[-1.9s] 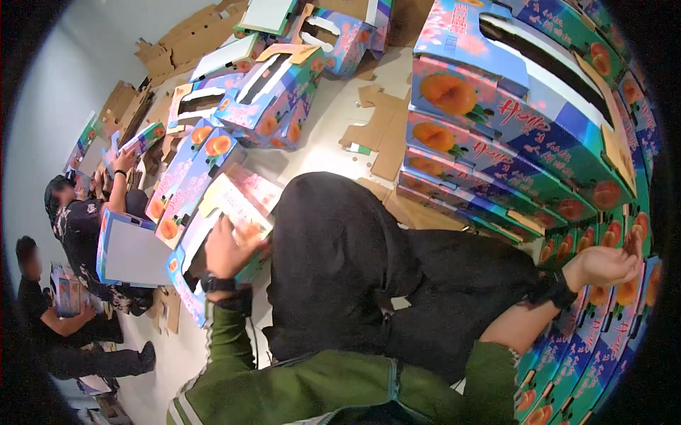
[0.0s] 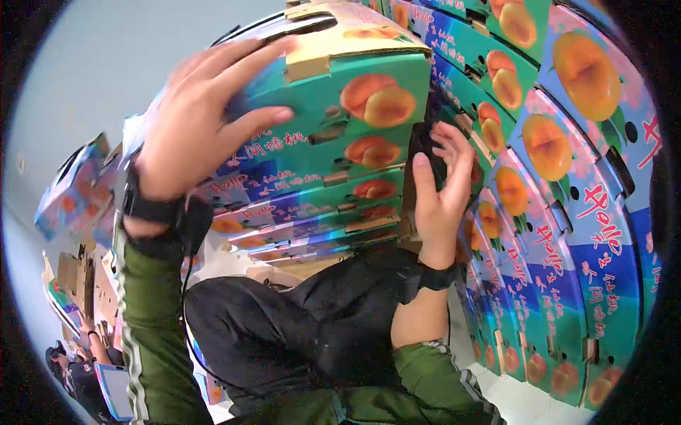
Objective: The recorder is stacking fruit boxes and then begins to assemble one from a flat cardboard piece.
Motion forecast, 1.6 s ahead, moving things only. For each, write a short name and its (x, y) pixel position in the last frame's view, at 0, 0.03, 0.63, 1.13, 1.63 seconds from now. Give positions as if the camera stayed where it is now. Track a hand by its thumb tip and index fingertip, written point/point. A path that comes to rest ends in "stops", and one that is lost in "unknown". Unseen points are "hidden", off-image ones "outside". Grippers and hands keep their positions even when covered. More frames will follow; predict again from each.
peach-printed fruit box: (293, 90) (295, 89) (260, 107) (244, 119) (244, 119)
left hand: (268, 124)/(285, 50) (258, 126)/(271, 54) (182, 186)/(171, 172) (202, 206)/(176, 185) (233, 369)/(196, 351)
right hand: (420, 155)/(443, 129) (415, 156)/(445, 125) (392, 132)/(434, 101) (425, 130)/(454, 115) (398, 162)/(406, 151)

